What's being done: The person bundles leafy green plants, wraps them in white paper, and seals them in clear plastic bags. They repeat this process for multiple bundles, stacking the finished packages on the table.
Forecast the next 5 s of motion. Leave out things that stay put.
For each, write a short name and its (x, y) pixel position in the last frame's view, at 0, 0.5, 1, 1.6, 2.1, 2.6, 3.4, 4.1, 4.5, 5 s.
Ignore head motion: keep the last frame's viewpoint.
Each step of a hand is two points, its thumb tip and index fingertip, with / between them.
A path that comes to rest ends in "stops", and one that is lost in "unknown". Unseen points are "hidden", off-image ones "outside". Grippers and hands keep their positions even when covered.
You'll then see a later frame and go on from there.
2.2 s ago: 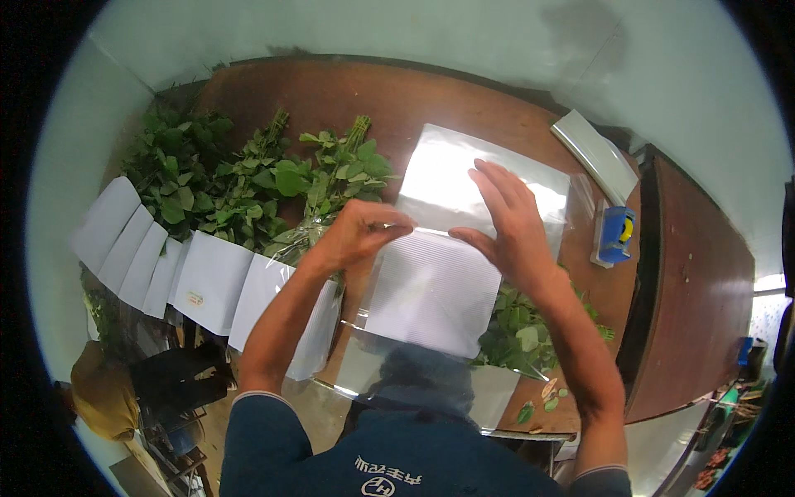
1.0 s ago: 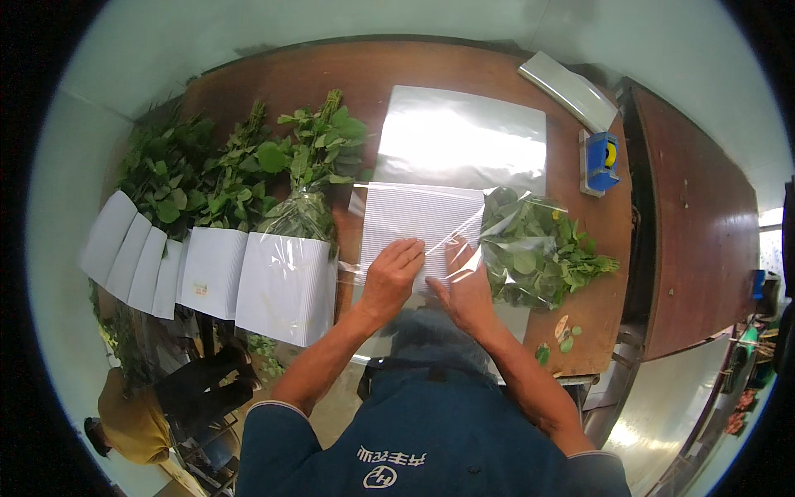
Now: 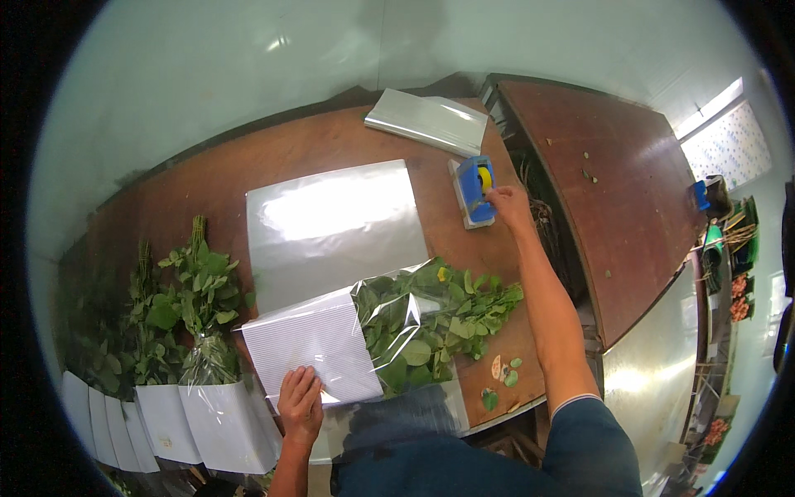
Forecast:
clear plastic sheet: (348, 338) (346, 340) (337, 349) (345, 348) (339, 342) (342, 340) (340, 344) (331, 354) stops
left hand: (316, 387)/(317, 380) (316, 388)/(316, 382) (329, 395)/(322, 378) (348, 394)/(337, 365) (320, 414)/(311, 391) (303, 411)/(296, 400) (309, 404)/(301, 393) (301, 401)/(291, 374) (301, 397)/(295, 373) (298, 405)/(292, 372)
right hand: (491, 188)/(495, 189) (496, 231)/(498, 234) (379, 347)/(380, 351) (355, 379)/(361, 381) (411, 359)/(411, 360) (478, 187)/(488, 181) (437, 276)/(434, 280) (300, 382)/(302, 388) (306, 395)/(310, 407) (315, 420)/(318, 417)

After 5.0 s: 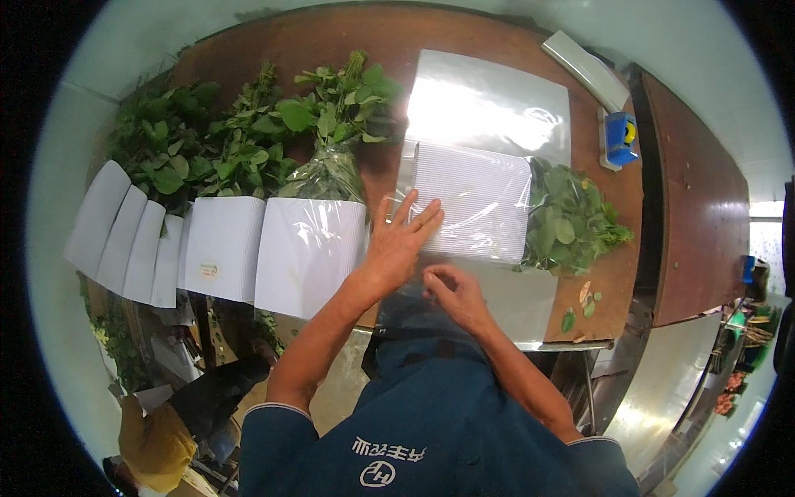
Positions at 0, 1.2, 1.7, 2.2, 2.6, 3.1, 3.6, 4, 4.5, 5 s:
clear plastic sheet: (491, 207) (535, 212) (514, 206) (505, 203) stops
left hand: (416, 254)/(439, 212) (551, 242)/(554, 235) (547, 252)/(555, 228) (537, 241)/(542, 233) (538, 234)/(540, 229) (536, 232)/(541, 220) (537, 233)/(542, 223) (540, 231)/(548, 220) (543, 230)/(550, 216) (537, 228)/(547, 211)
right hand: (429, 275)/(426, 276) (569, 250)/(567, 238) (553, 237)/(551, 240) (559, 191)/(555, 187) (553, 231)/(551, 222) (604, 181)/(602, 181) (630, 158)/(628, 158) (621, 183)/(618, 187) (545, 210)/(544, 222) (544, 232)/(539, 243)

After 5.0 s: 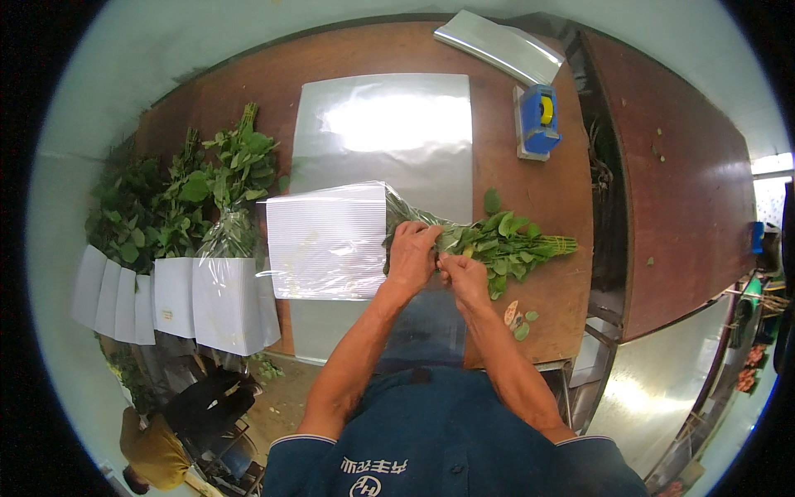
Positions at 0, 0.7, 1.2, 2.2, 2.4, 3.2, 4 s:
rose bouquet in white paper: (379, 241) (372, 243) (385, 233) (407, 234) (404, 236) (401, 250) (329, 274)
clear plastic sheet: (358, 241) (353, 241) (366, 233) (401, 236) (398, 237) (376, 241) (284, 266)
strip of clear tape: hidden hidden (551, 174) (452, 200) (446, 211) hidden hidden
left hand: (430, 250)/(439, 230) (438, 273)/(438, 220) (458, 238)/(454, 209) (431, 191)/(419, 194) (425, 217)/(415, 212) (430, 254)/(438, 220) (426, 300)/(432, 254)
right hand: (441, 253)/(439, 265) (534, 193)/(528, 197) (558, 195)/(564, 193) (486, 197)/(487, 193) (474, 192)/(474, 190) (434, 306)/(436, 302) (476, 259)/(481, 251)

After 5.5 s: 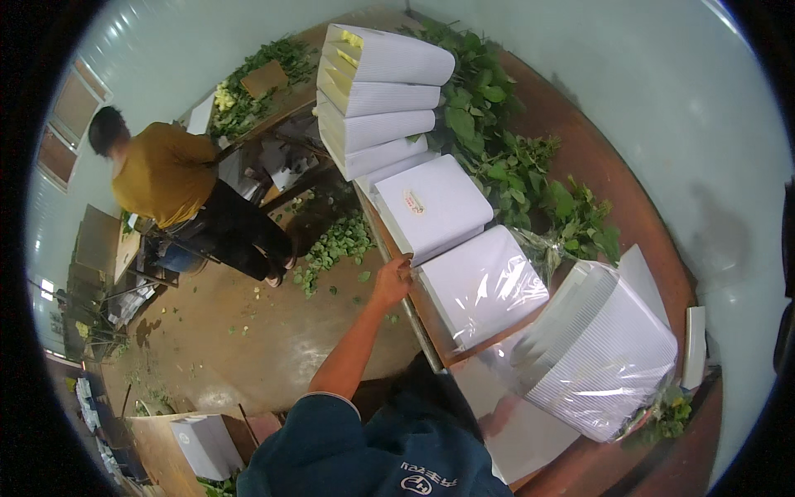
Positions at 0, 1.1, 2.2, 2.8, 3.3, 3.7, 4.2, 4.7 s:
rose bouquet in white paper: (602, 354) (536, 244) (467, 196) stops
rose bouquet in white paper with sticker: (453, 199) (504, 77) (511, 122) (638, 341) (574, 411) (584, 384) (588, 374) (589, 376)
clear plastic sheet: (596, 360) (523, 241) (453, 202) stops
left hand: (407, 275)/(405, 254) (556, 85)/(558, 74) (528, 144)/(543, 129) (520, 364)/(536, 359) (528, 366)/(529, 358) (575, 333)/(575, 334) (542, 382)/(542, 373) (541, 382)/(540, 380)
right hand: (631, 398)/(624, 377) (597, 254)/(578, 240) (573, 160)/(539, 139) (628, 397)/(624, 368) (564, 449)/(555, 442) (618, 358)/(621, 354) (623, 347)/(624, 347) (620, 349)/(624, 348)

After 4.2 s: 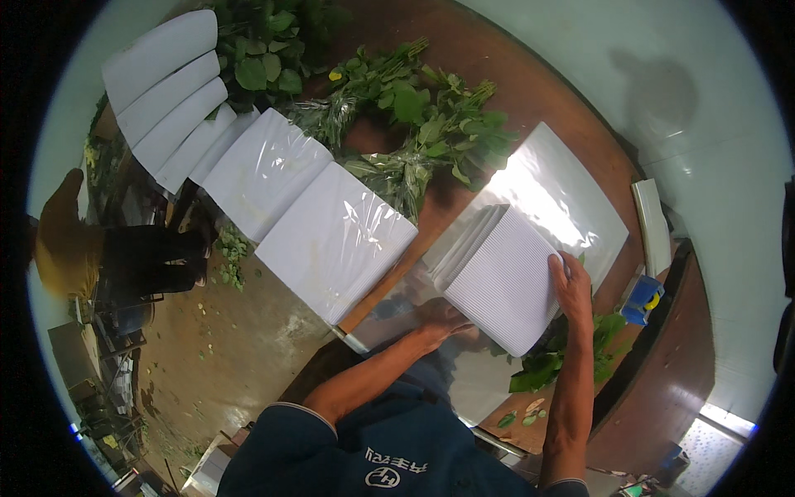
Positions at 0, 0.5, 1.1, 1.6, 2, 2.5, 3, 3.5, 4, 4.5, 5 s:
clear plastic sheet: (503, 267) (503, 267) (503, 267) (503, 267) (468, 311) (463, 321) (484, 332) (516, 298) (512, 271) (573, 276) (587, 274)
left hand: (469, 312)/(469, 299) (468, 313)/(468, 310) (419, 299)/(416, 275) (421, 299)/(423, 282) (410, 278)/(402, 278) (398, 327)/(391, 334) (419, 300)/(427, 313) (457, 257)/(469, 263) (498, 327)/(510, 303) (490, 316)/(501, 293) (483, 316)/(496, 290)
right hand: (553, 257)/(558, 252) (550, 259)/(558, 253) (525, 290)/(537, 277) (523, 283)/(535, 270) (522, 282)/(534, 267) (527, 286)/(538, 271) (448, 372)/(473, 350) (580, 349)/(580, 347) (558, 312)/(556, 318) (625, 320)/(619, 320) (641, 306)/(638, 307)

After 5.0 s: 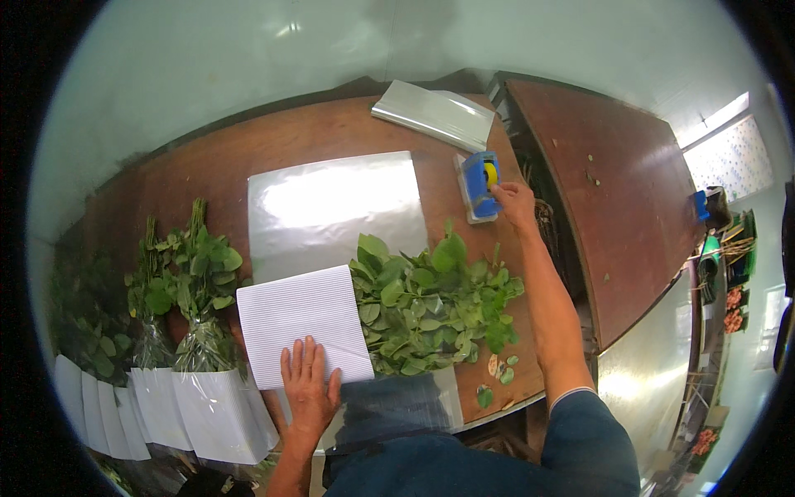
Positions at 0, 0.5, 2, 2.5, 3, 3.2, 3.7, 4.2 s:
clear plastic sheet: (335, 280) (333, 281) (316, 297) (320, 292) (327, 281) (319, 278) (264, 304) (296, 347)
left hand: (334, 373)/(317, 350) (338, 371)/(321, 347) (284, 350)/(290, 365) (285, 338)/(284, 330) (285, 250)/(285, 244) (285, 222)/(287, 217) (238, 295)/(241, 284) (272, 356)/(269, 344)
right hand: (495, 185)/(498, 187) (502, 219)/(505, 219) (355, 279)/(356, 268) (355, 281)/(357, 271) (351, 289)/(353, 277) (350, 292)/(352, 279) (281, 266)/(265, 225) (352, 360)/(342, 355)

